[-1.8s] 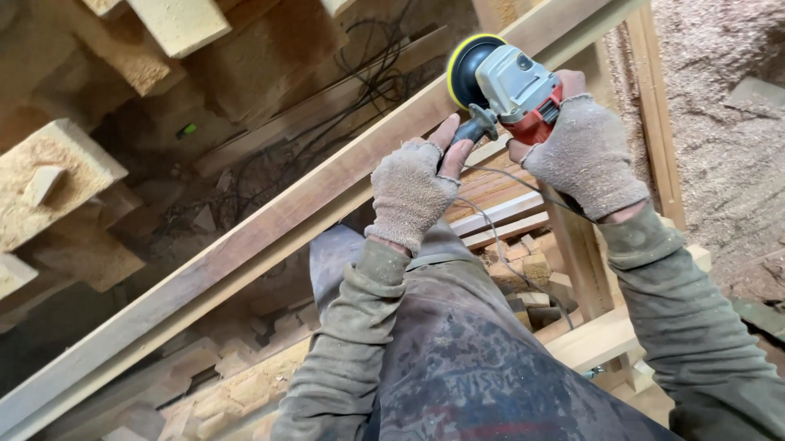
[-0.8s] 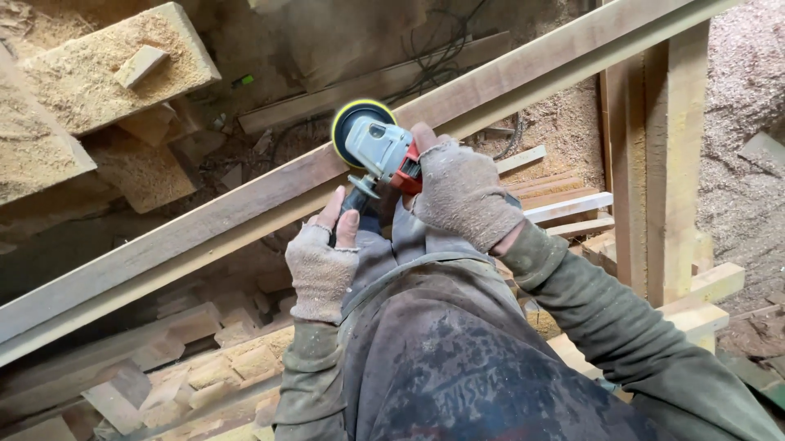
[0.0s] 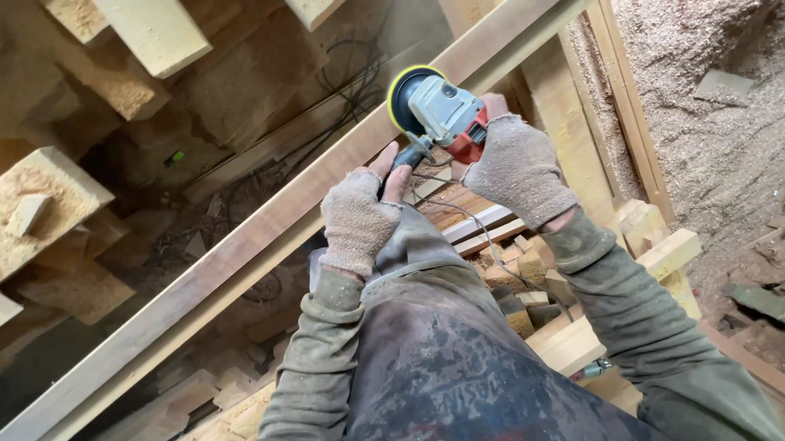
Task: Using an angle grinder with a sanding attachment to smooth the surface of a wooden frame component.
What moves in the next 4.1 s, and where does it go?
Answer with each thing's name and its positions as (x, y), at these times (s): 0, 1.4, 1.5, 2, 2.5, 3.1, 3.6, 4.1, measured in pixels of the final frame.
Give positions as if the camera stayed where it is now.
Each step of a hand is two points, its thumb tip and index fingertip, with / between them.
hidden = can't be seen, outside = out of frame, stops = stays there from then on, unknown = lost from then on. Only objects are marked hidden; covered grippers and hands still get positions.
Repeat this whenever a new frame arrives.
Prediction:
angle grinder with yellow sanding disc: (444, 114) (244, 280) (257, 271) (358, 184) (326, 202) (457, 102) (508, 60) (320, 200)
left hand: (406, 172)/(395, 147) (237, 340)/(219, 320) (247, 331)/(230, 311) (332, 242)/(318, 217) (301, 264)/(289, 238) (411, 156)/(400, 130) (456, 109)/(444, 87) (286, 258)/(276, 232)
right hand: (447, 165)/(477, 117) (291, 319)/(278, 268) (300, 311)/(291, 261) (376, 233)/(396, 184) (360, 241)/(370, 194) (465, 150)/(493, 110) (503, 109)/(541, 72) (342, 237)/(360, 193)

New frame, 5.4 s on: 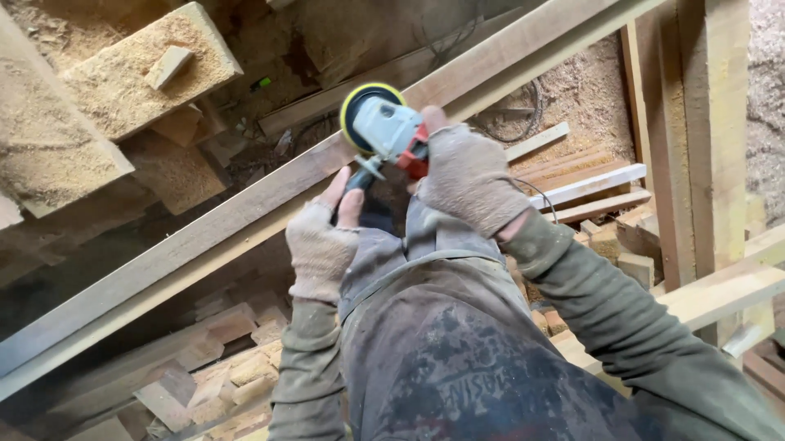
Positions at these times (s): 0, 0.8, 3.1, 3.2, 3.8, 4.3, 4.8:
angle grinder with yellow sanding disc: (390, 131) outside hidden (546, 181) (459, 169) (398, 156) (401, 146)
left hand: (360, 193)/(348, 169) (574, 41)/(560, 17) (184, 282)/(158, 282) (170, 274)/(167, 273) (245, 267)/(244, 269) (372, 217)/(357, 189) (375, 210)/(358, 187)
right hand: (416, 185)/(431, 130) (635, 38)/(672, 5) unknown

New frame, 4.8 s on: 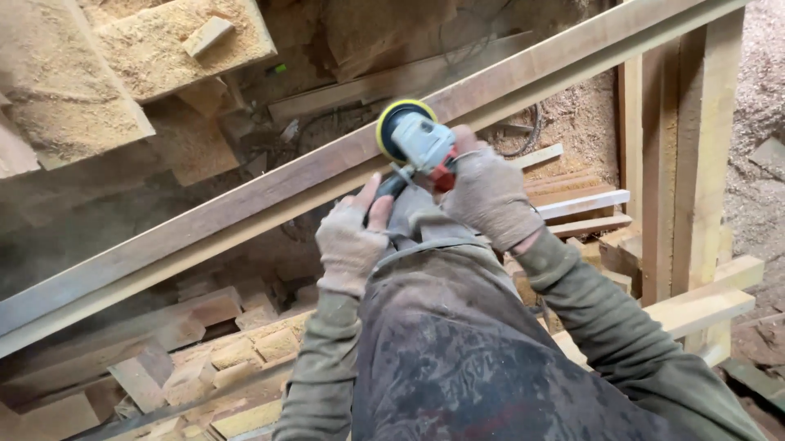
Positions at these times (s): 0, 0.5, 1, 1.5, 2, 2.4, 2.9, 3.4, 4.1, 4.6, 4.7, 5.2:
angle grinder with yellow sanding disc: (422, 143) (411, 149) (460, 129) (504, 98) (333, 173) (408, 142) (522, 80) (622, 37) (530, 84) (370, 164) (341, 178) (365, 171)
left hand: (390, 202)/(375, 178) (380, 207)/(368, 183) (423, 185)/(410, 160) (459, 149)/(443, 126) (310, 231)/(294, 209) (372, 191)/(357, 167) (475, 126)/(460, 102) (571, 68)/(554, 49) (483, 126)/(466, 103) (334, 216)/(322, 191) (309, 232)/(297, 207) (332, 222)/(318, 197)
right hand: (435, 193)/(451, 146) (430, 202)/(442, 152) (468, 180)/(488, 129) (501, 152)/(534, 101) (361, 224)/(367, 169) (417, 190)/(438, 141) (517, 130)/(552, 87) (607, 87)/(650, 48) (522, 133)/(560, 90) (379, 197)/(399, 158) (360, 217)/(370, 175) (377, 223)/(394, 171)

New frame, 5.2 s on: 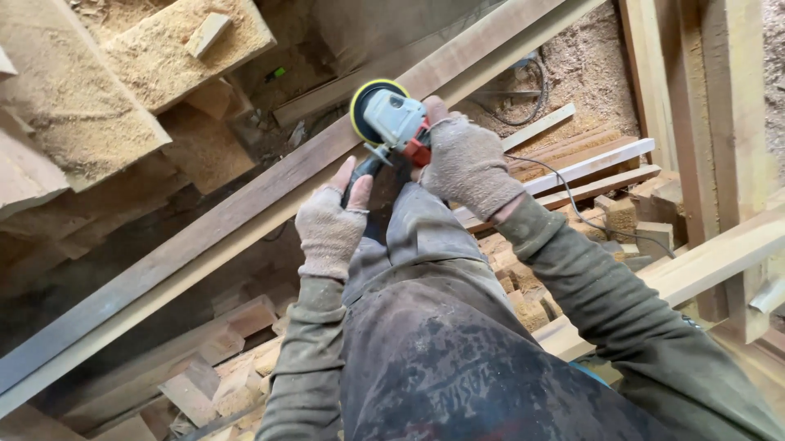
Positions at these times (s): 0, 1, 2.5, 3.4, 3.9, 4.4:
angle grinder with yellow sanding disc: (395, 123) (450, 79) (374, 106) (324, 152) (423, 96) (341, 144)
left hand: (368, 182)/(350, 161) (418, 138)/(400, 116) (347, 167)/(329, 147) (308, 212)/(290, 191) (386, 151)/(371, 130) (321, 205)/(304, 182)
right hand: (415, 174)/(426, 116) (463, 130)/(487, 77) (398, 154)/(408, 95) (348, 203)/(352, 150) (430, 146)/(459, 95) (370, 190)/(374, 139)

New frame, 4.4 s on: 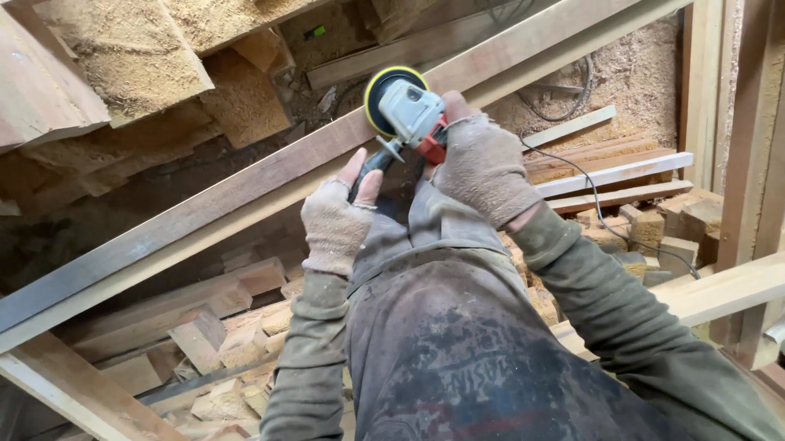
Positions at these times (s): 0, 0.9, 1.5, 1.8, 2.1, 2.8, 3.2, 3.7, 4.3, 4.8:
angle grinder with yellow sanding disc: (411, 114) outside outside outside (552, 42) (270, 197) (373, 145) (295, 186) (311, 183) (439, 122)
left hand: (379, 175)/(363, 149) (587, 47)/(568, 22) outside outside (503, 96)/(483, 73) (257, 250)/(240, 231) (341, 195)/(328, 169) (280, 243)/(262, 223) (293, 240)/(276, 217) (396, 178)/(384, 150)
right hand: (433, 166)/(446, 112) (646, 48)/outside outside (701, 12)/outside (544, 97)/(589, 43) (298, 239)/(300, 188) (383, 198)/(404, 151) (328, 234)/(323, 176) (346, 227)/(346, 175) (436, 180)/(466, 131)

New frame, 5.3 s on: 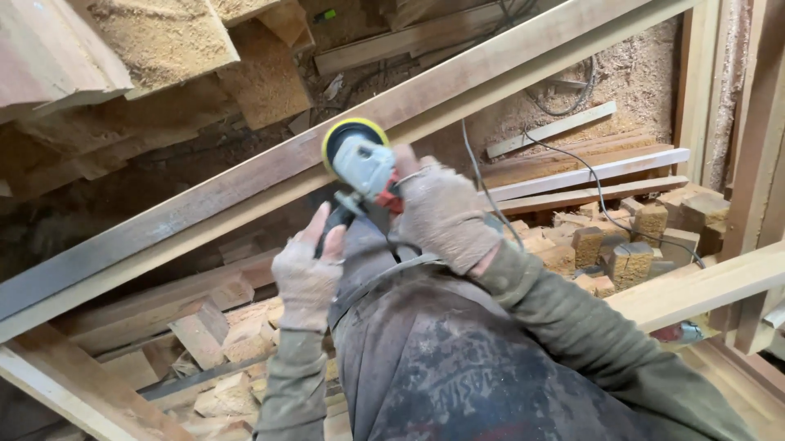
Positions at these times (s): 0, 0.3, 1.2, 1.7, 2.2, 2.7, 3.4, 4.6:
angle grinder with yellow sanding disc: (367, 167) (437, 136) (420, 137) (541, 78) (434, 125) (584, 51) (700, 5) (225, 201)
left hand: (345, 228)/(327, 205) (398, 197)/(380, 169) (391, 200)/(375, 173) (493, 135)/(475, 105) (406, 188)/(388, 161) (533, 104)/(512, 78) (662, 14)/outside (230, 260)/(215, 241)
right hand: (405, 213)/(403, 155) (442, 188)/(462, 140) (451, 183)/(456, 133) (537, 133)/(573, 80) (465, 177)/(473, 113) (572, 108)/(618, 57) (672, 40)/(719, 23) (269, 236)/(250, 182)

